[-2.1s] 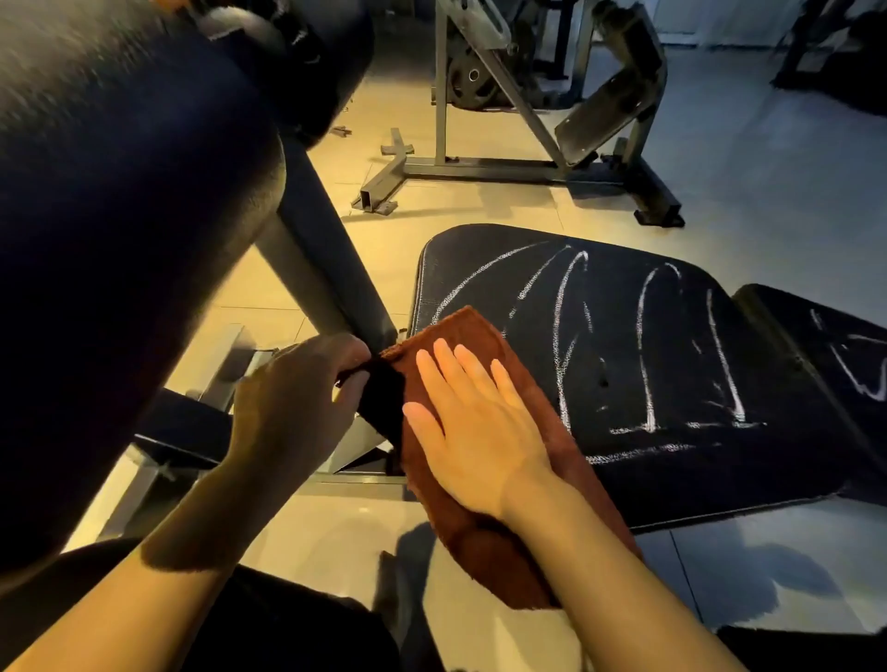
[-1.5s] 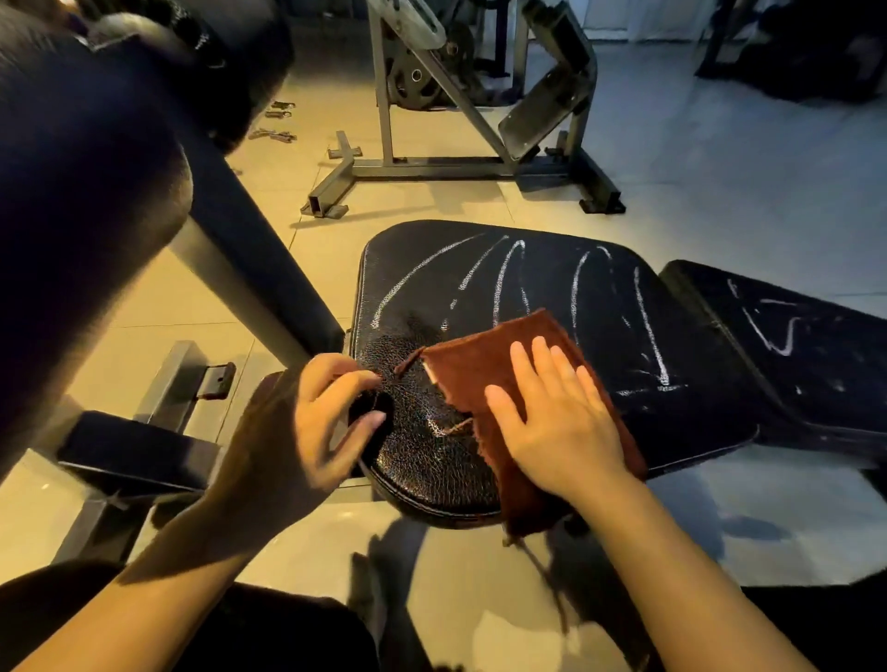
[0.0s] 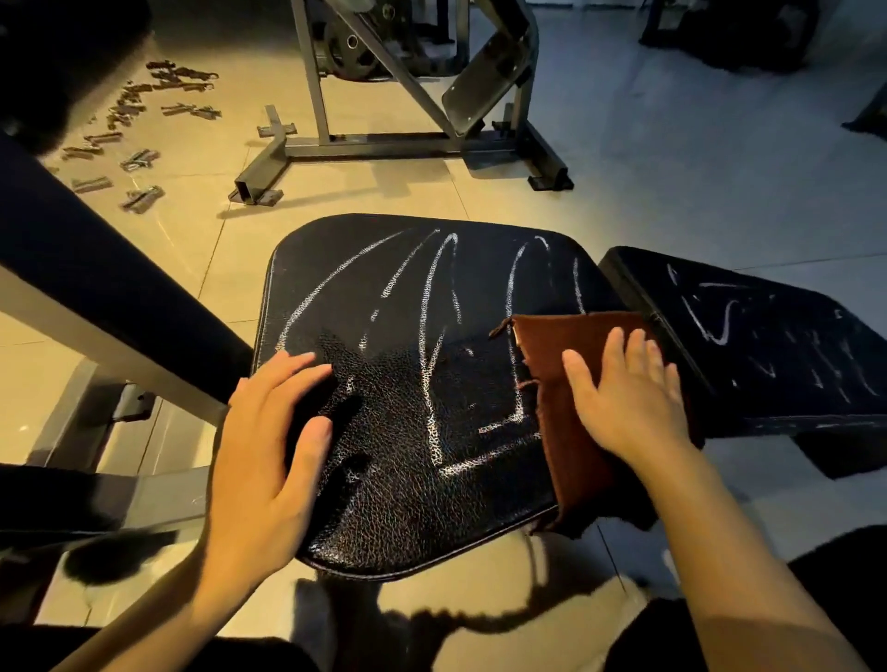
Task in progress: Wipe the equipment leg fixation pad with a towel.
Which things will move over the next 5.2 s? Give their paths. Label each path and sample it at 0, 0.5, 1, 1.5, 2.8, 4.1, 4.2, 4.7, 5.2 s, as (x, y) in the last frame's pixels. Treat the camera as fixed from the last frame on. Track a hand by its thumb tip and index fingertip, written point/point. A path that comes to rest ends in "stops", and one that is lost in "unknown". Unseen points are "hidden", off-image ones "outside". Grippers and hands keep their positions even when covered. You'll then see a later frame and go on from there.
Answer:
reddish-brown towel: (599, 416) (428, 481) (599, 407) (422, 480) (387, 538) (498, 662) (508, 647) (527, 596) outside
left hand: (321, 402)/(333, 365) (305, 405)/(305, 348) (289, 405)/(302, 359) (274, 407)/(284, 358) (442, 634)/(443, 618) (284, 464)/(257, 465) (309, 468)/(281, 474) (346, 393)/(317, 386) outside/(658, 638)
right hand: (572, 354)/(623, 326) (322, 481)/(351, 377) (571, 353)/(621, 320) (318, 485)/(348, 413) (386, 486)/(369, 459) (576, 626)/(533, 544) (583, 544)/(565, 545) (669, 504)/(627, 529) (884, 467)/(860, 392)

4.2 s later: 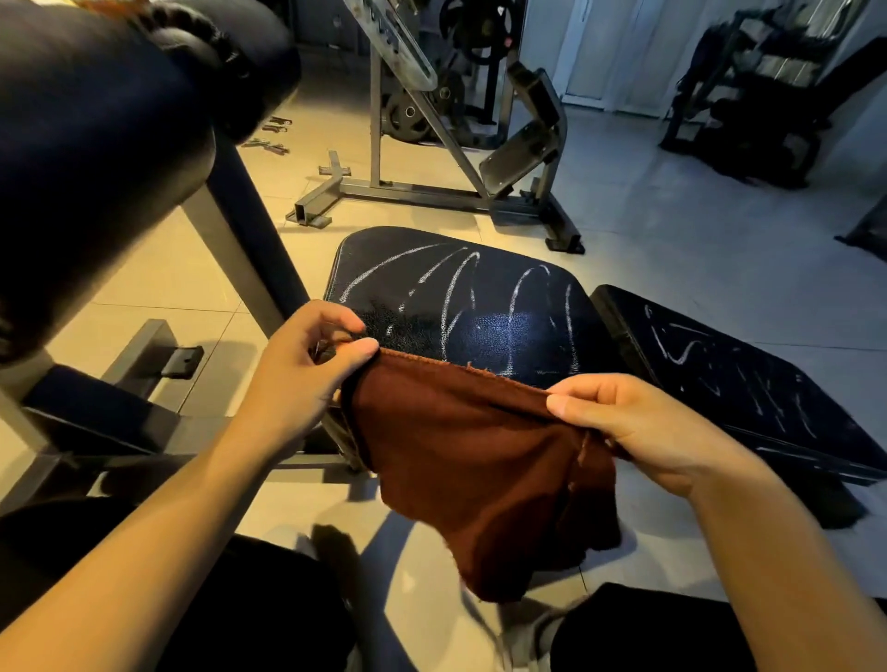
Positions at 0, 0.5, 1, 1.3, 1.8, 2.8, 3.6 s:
reddish-brown towel: (482, 464) (499, 415) (665, 441) (648, 409) (661, 452) (607, 421) (584, 471)
left hand: (374, 340)/(364, 329) (410, 286)/(399, 272) (592, 509)/(577, 467) (545, 458)/(542, 490) (517, 440)/(494, 440) (484, 318)/(486, 307) (472, 418)/(450, 422)
right hand: (538, 410)/(527, 418) (587, 367)/(562, 381) (676, 318)/(652, 266) (718, 302)/(687, 259) (755, 375)/(755, 341) (774, 369)/(769, 367) (725, 340)/(725, 337)

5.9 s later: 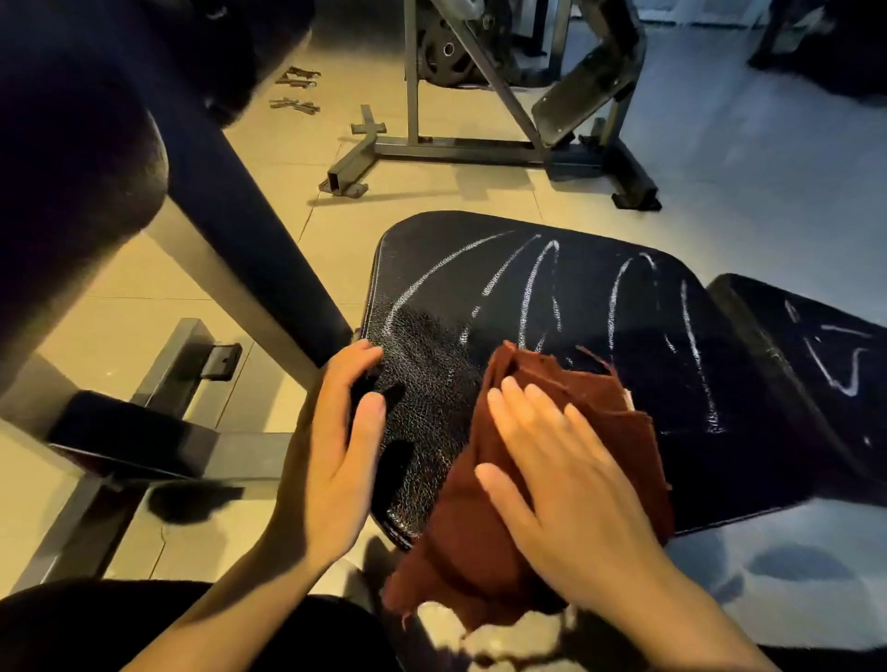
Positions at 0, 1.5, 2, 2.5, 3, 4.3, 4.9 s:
reddish-brown towel: (534, 485) (694, 545) (509, 484) (535, 479) (550, 503) (541, 474) (666, 481)
left hand: (371, 387)/(383, 345) (565, 621)/(582, 583) (368, 488)/(366, 467) (379, 412)/(400, 383) (389, 385)/(399, 345) (373, 401)/(383, 349) (476, 431)/(470, 384)
right hand: (484, 461)/(488, 382) (783, 360)/(809, 367) (471, 436)/(489, 414) (495, 441)/(511, 372) (492, 468)/(497, 391) (489, 433)/(493, 356) (637, 421)/(671, 366)

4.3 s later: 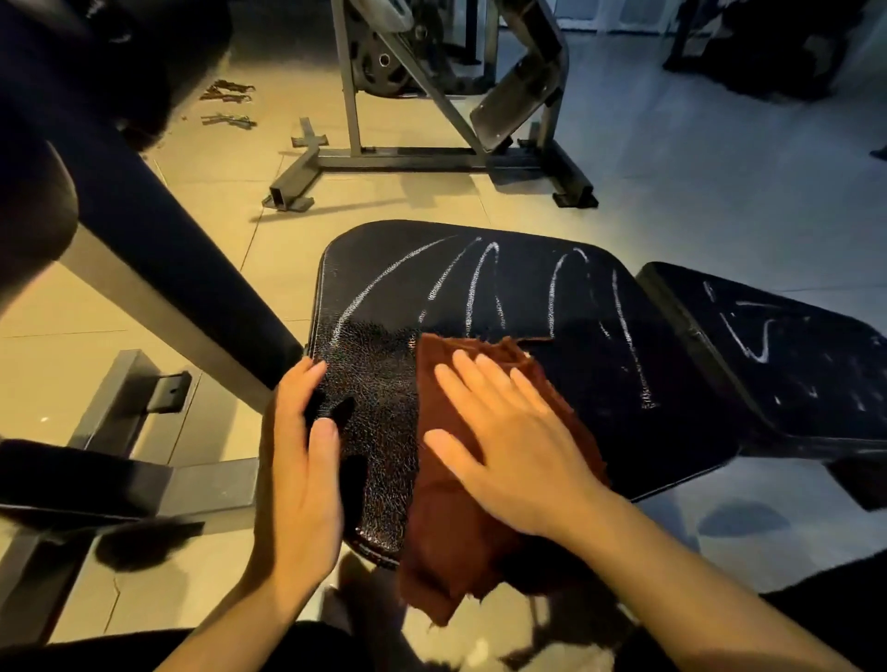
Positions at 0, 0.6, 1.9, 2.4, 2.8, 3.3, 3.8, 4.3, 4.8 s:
reddish-brown towel: (492, 464) (608, 456) (641, 433) (464, 468) (609, 442) (566, 452) (558, 472) (461, 578) (354, 547)
left hand: (320, 412)/(327, 360) (426, 429)/(418, 386) (399, 423)/(406, 393) (393, 418)/(387, 374) (458, 516)/(432, 479) (519, 542)/(495, 524) (508, 546)/(491, 495) (312, 517)/(314, 504) (351, 395)/(366, 392)
right hand: (438, 430)/(440, 356) (577, 403)/(605, 350) (625, 352)/(656, 322) (390, 464)/(386, 388) (605, 381)/(640, 348) (529, 402)/(529, 361) (541, 329)/(546, 330) (683, 486)/(702, 511) outside

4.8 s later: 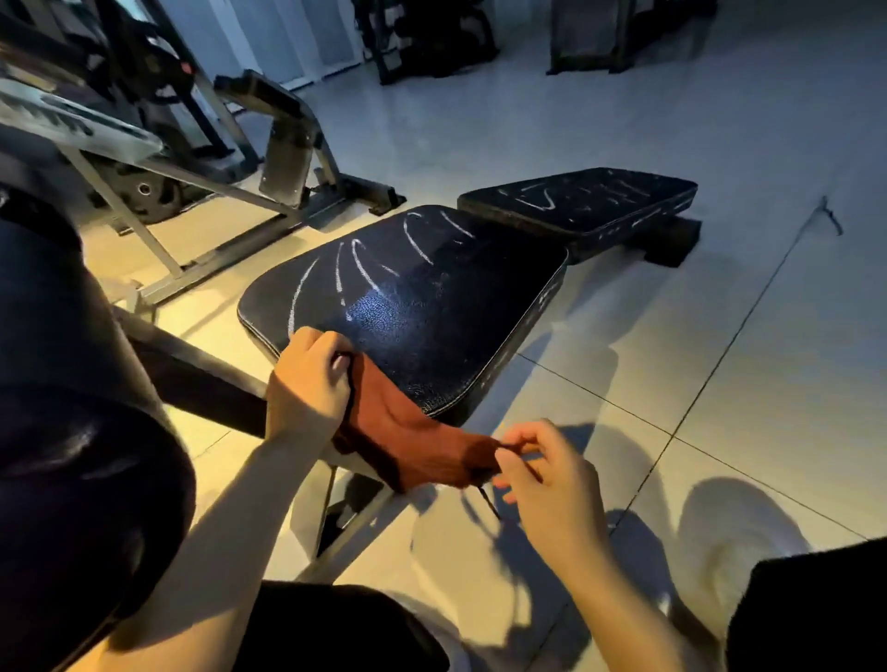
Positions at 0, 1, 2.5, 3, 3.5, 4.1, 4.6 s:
reddish-brown towel: (405, 432) (419, 367) (464, 358) hidden hidden (477, 345) (433, 404)
left hand: (335, 364)/(343, 356) (503, 361)/(470, 309) (473, 345)/(488, 311) unknown
right hand: (500, 450)/(499, 450) (552, 380)/(545, 365) (518, 342)/(531, 328) unknown

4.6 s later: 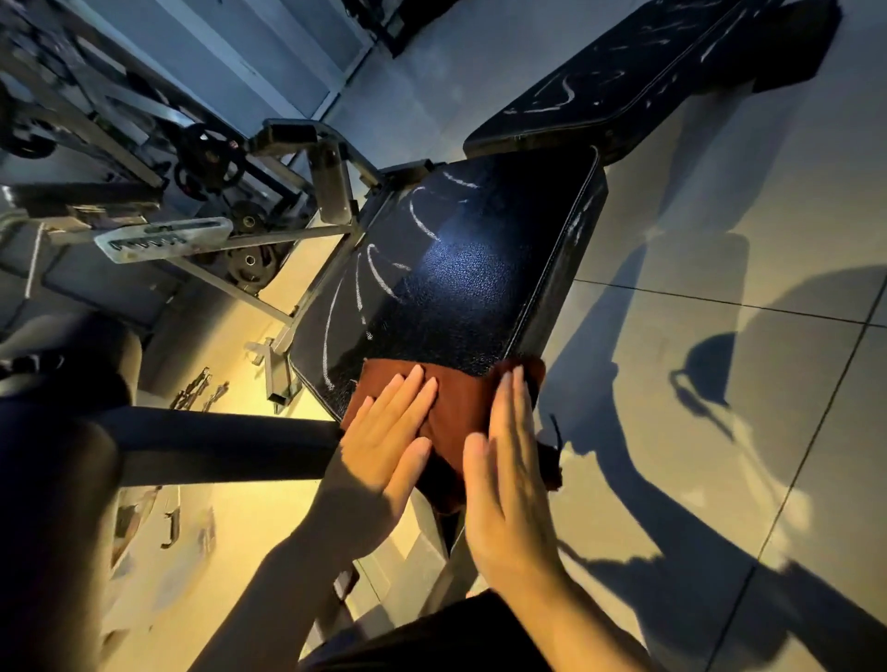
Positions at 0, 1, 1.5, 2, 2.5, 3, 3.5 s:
reddish-brown towel: (446, 423) (464, 402) (472, 372) (495, 346) (513, 312) (521, 283) (526, 277)
left hand: (426, 429)/(432, 373) (439, 397)/(443, 349) (458, 385)/(458, 339) (512, 337)/(523, 284) (532, 287)/(538, 244) (533, 259)/(537, 220) (533, 257)/(524, 221)
right hand: (479, 423)/(513, 355) (503, 355)/(536, 305) (537, 315)/(544, 272) (562, 273)/(572, 243) (564, 295)/(574, 263) (565, 254)/(579, 221) (572, 213)/(587, 192)

